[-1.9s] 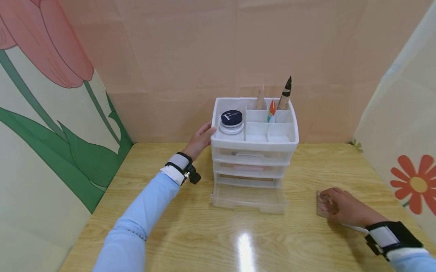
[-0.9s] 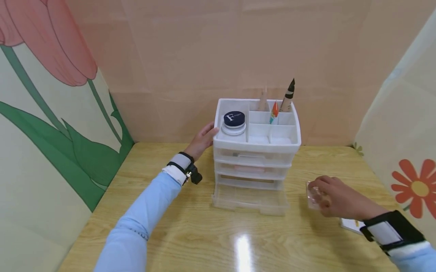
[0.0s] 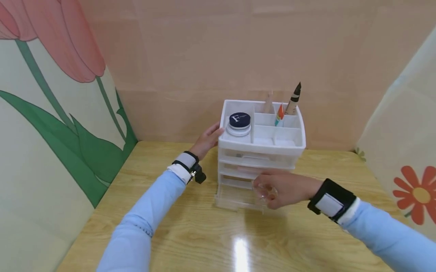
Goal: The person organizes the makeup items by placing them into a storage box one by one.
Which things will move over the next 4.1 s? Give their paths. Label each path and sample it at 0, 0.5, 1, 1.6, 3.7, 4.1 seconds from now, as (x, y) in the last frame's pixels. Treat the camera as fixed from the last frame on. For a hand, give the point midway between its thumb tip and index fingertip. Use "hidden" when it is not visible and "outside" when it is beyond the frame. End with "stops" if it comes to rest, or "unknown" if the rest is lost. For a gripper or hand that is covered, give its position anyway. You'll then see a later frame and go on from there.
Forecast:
small clear pink eyeshadow palette: (262, 193) (241, 194) (234, 192) (228, 193) (230, 192) (232, 192)
right hand: (273, 197) (251, 196) (243, 193) (242, 194) (239, 192) (261, 189)

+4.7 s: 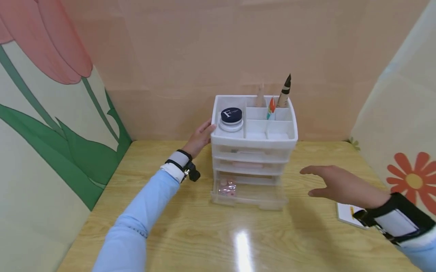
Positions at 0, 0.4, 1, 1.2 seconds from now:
right hand: (314, 184) (344, 195) (355, 212) (356, 213)

